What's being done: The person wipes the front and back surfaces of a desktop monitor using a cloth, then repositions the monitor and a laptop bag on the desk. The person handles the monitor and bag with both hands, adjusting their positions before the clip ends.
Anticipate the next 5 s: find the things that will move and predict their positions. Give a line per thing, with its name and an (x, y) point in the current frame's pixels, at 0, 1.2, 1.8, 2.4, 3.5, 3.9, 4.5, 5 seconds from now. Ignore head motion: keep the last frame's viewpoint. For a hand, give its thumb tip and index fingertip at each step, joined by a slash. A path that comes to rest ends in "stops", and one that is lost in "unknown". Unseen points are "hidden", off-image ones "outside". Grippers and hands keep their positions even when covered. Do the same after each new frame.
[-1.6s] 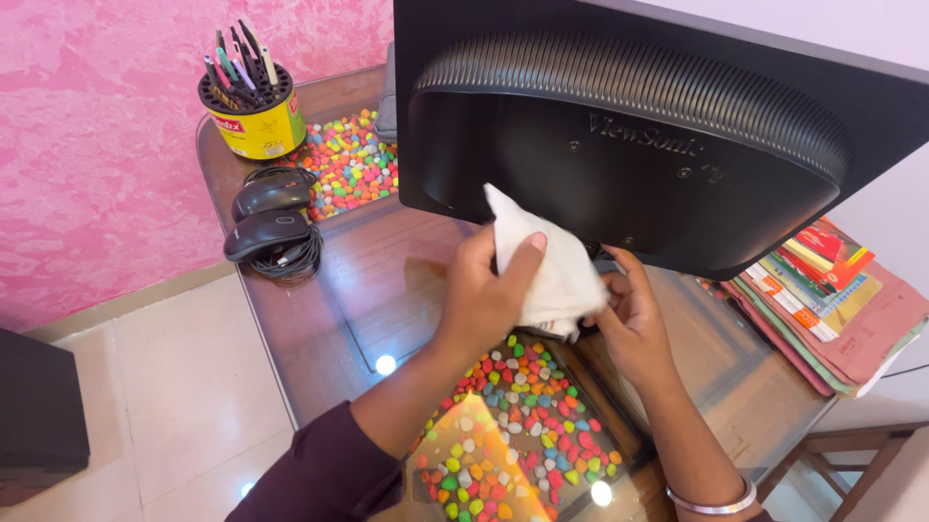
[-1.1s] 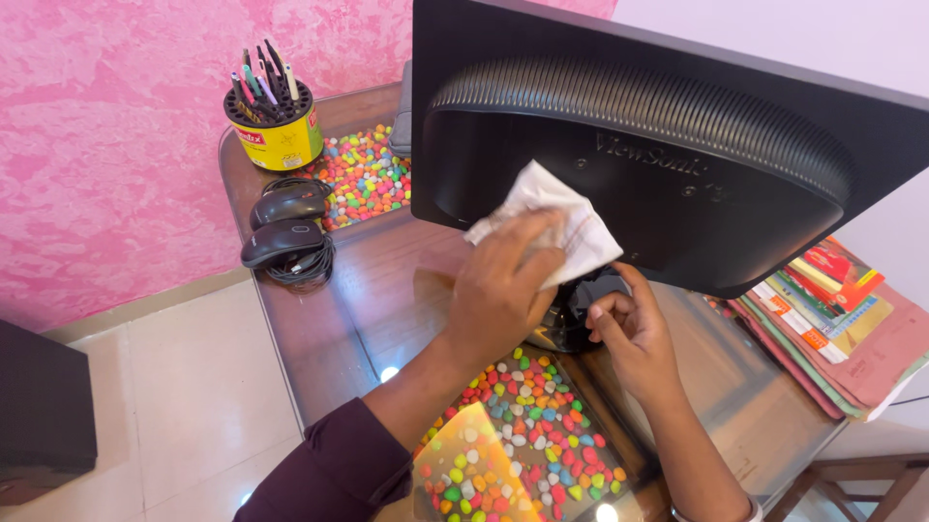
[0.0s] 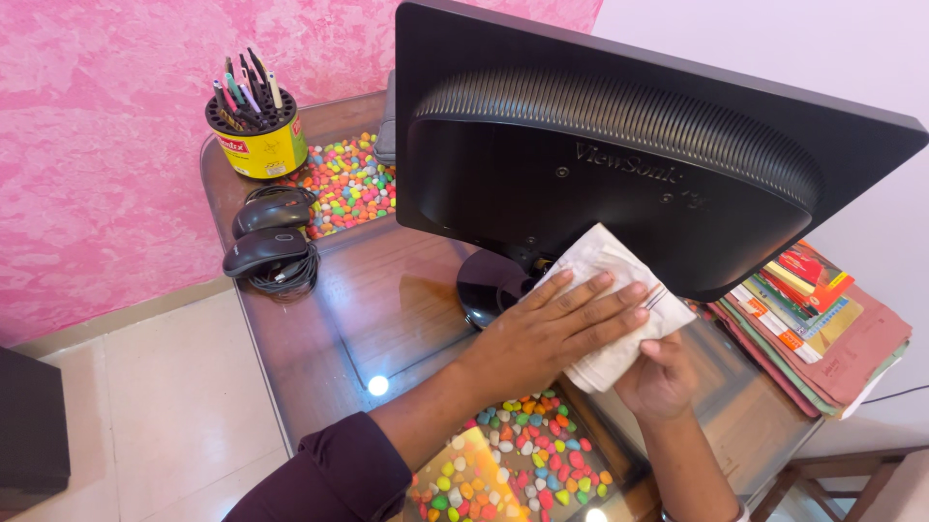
white folded cloth with thin stripes: (615, 304) (446, 196) (474, 219) (451, 144) (475, 112) (400, 128) (308, 101) (441, 98)
left hand: (577, 341)/(642, 306) (479, 232)/(450, 165) (504, 254)/(498, 190) (485, 175)/(448, 112) (520, 149)/(494, 85) (409, 137)/(400, 110) (292, 114)/(302, 84) (449, 128)/(442, 88)
right hand: (650, 344)/(628, 278) (551, 347)/(543, 338) (734, 223)/(772, 186) (770, 206)/(750, 179) (763, 217)/(757, 193) (762, 220)/(746, 204) (760, 220)/(759, 197) (764, 216)/(761, 195)

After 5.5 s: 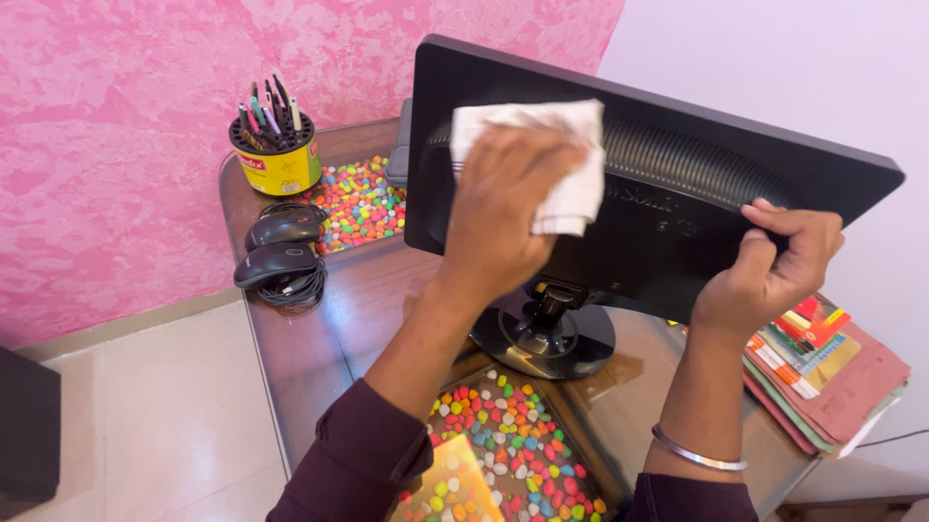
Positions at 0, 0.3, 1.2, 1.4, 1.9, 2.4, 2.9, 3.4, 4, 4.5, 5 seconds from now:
white folded cloth with thin stripes: (537, 160) (632, 183) (855, 204) (871, 194) (647, 161) (780, 180) (836, 226) (637, 168) (815, 193) (793, 259) (831, 188)
left hand: (564, 202)/(584, 149) (599, 189)/(617, 178) (537, 152)/(536, 127) (553, 166)/(547, 115) (536, 188)/(558, 132) (539, 187)/(564, 137) (540, 185)/(562, 142) (541, 183)/(563, 142) (541, 185)/(568, 144) (540, 189)/(569, 146) (543, 196)/(572, 145)
right hand: (750, 242)/(739, 233) (762, 229)/(734, 173) (917, 229)/(907, 198) (836, 207)/(894, 180) (588, 215)/(597, 143) (727, 193)/(744, 173) (851, 230)/(840, 237) (578, 219)/(590, 153) (748, 192)/(805, 178) (815, 222)/(822, 237) (796, 194)/(799, 182)

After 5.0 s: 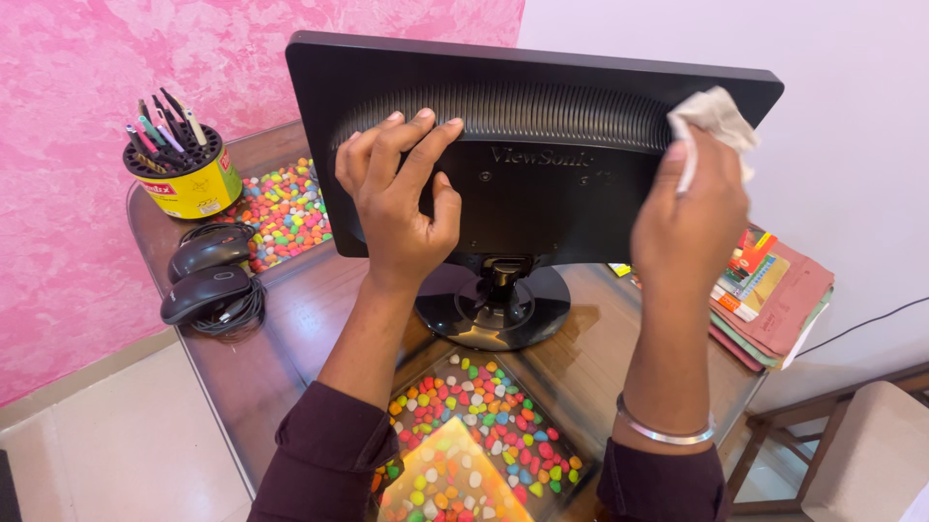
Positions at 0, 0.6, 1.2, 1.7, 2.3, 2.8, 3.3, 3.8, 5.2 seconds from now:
white folded cloth with thin stripes: (711, 130) (531, 137) (601, 136) (640, 137) (523, 126) (603, 134) (666, 171) (560, 233) (441, 140)
left hand: (442, 184)/(456, 128) (438, 180)/(449, 135) (434, 176)/(452, 129) (433, 173)/(448, 126) (431, 178)/(447, 129) (436, 179)/(452, 130) (462, 156)/(454, 112) (512, 205)/(506, 185) (456, 190)/(461, 136)
right hand: (680, 141)/(685, 128) (460, 221)/(474, 133) (536, 165)/(558, 129) (576, 162)/(600, 134) (459, 155)/(469, 129) (550, 156)/(571, 133) (712, 138)/(694, 122) (611, 175)/(601, 153) (615, 170)/(620, 150)

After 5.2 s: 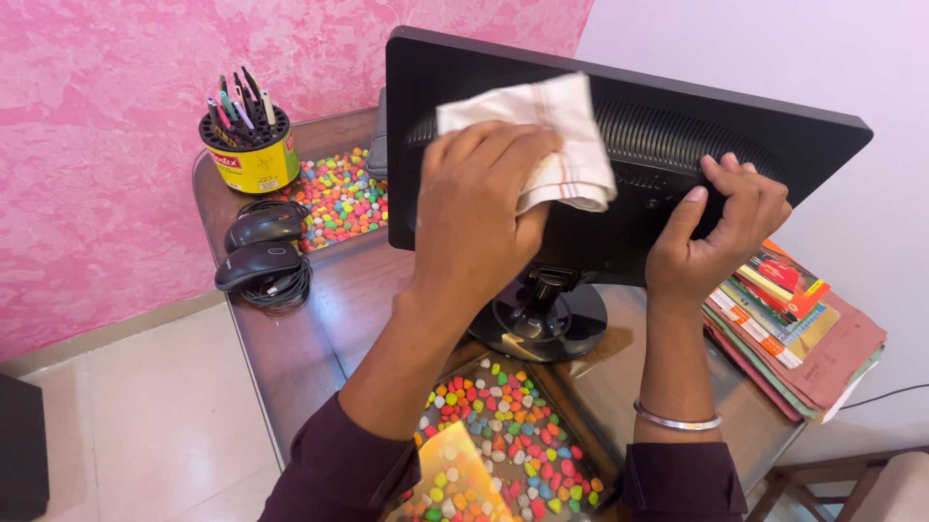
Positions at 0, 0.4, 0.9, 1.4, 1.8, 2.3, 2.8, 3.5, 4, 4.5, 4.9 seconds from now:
white folded cloth with thin stripes: (534, 139) (539, 151) (481, 143) (455, 130) (559, 128) (495, 144) (551, 148) (629, 199) (658, 87) (659, 109) (609, 98)
left hand: (539, 190)/(558, 137) (516, 132)/(503, 103) (452, 119)/(443, 112) (545, 193)/(454, 122) (535, 144)/(525, 130) (459, 118)/(435, 103) (594, 195)/(586, 131) (587, 193)/(633, 138) (609, 43)/outside (665, 97)/(641, 71) (617, 84)/(584, 67)

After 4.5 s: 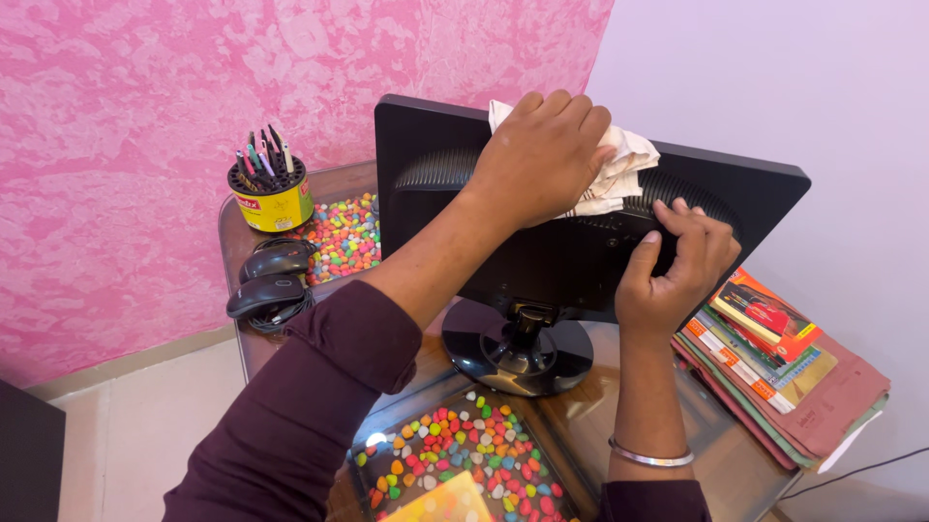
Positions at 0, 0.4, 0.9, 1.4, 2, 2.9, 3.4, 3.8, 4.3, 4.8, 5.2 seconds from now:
white folded cloth with thin stripes: (595, 162) (552, 153) (490, 147) (431, 139) (423, 122) (539, 144) (589, 167) (589, 167) (547, 159) (610, 166) (682, 177)
left hand: (614, 152)/(594, 129) (571, 140)/(544, 126) (512, 136)/(492, 112) (450, 117)/(435, 100) (432, 107)/(412, 85) (546, 136)/(524, 113) (602, 141)/(583, 92) (519, 228)/(504, 177) stops
right hand: (651, 237)/(656, 210) (652, 241)/(654, 211) (652, 244)/(652, 215) (654, 249)/(649, 214) (651, 250)/(650, 216) (646, 241)/(651, 212) (644, 244)/(653, 212) (647, 246)/(655, 215) (585, 164)/(583, 141) (583, 144)/(579, 126) (655, 163)/(658, 141)

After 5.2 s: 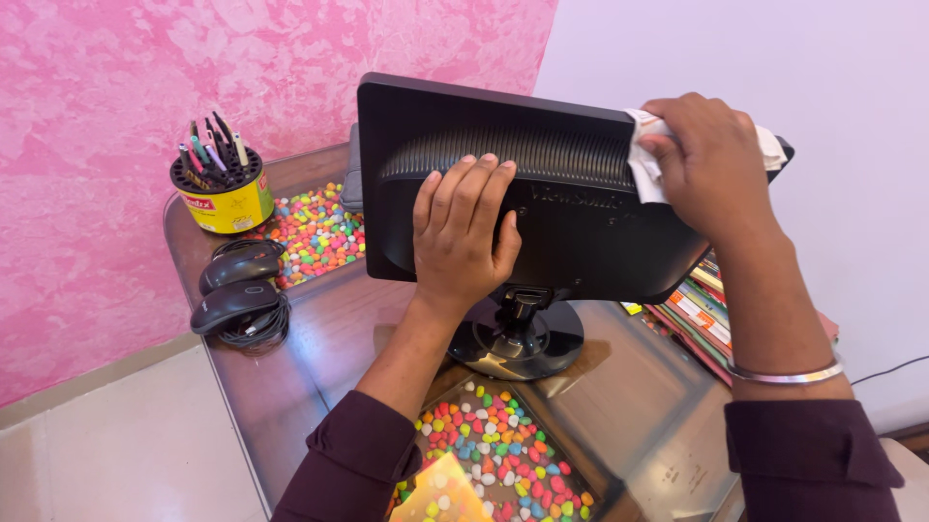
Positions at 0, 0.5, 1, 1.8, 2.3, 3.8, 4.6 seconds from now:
white folded cloth with thin stripes: (682, 152) (732, 167) (743, 165) (662, 298) (708, 304) (600, 333) (607, 310)
left hand: (512, 212)/(507, 162) (510, 213)/(508, 163) (507, 213)/(505, 163) (509, 216)/(503, 162) (512, 219)/(507, 165) (565, 279)/(570, 251) (570, 339)/(574, 315)
right hand: (646, 138)/(648, 116) (712, 148)/(716, 134) (742, 134)/(746, 127) (687, 271)/(670, 257) (749, 292)/(727, 285) (636, 296)/(585, 271) (664, 316)/(591, 270)

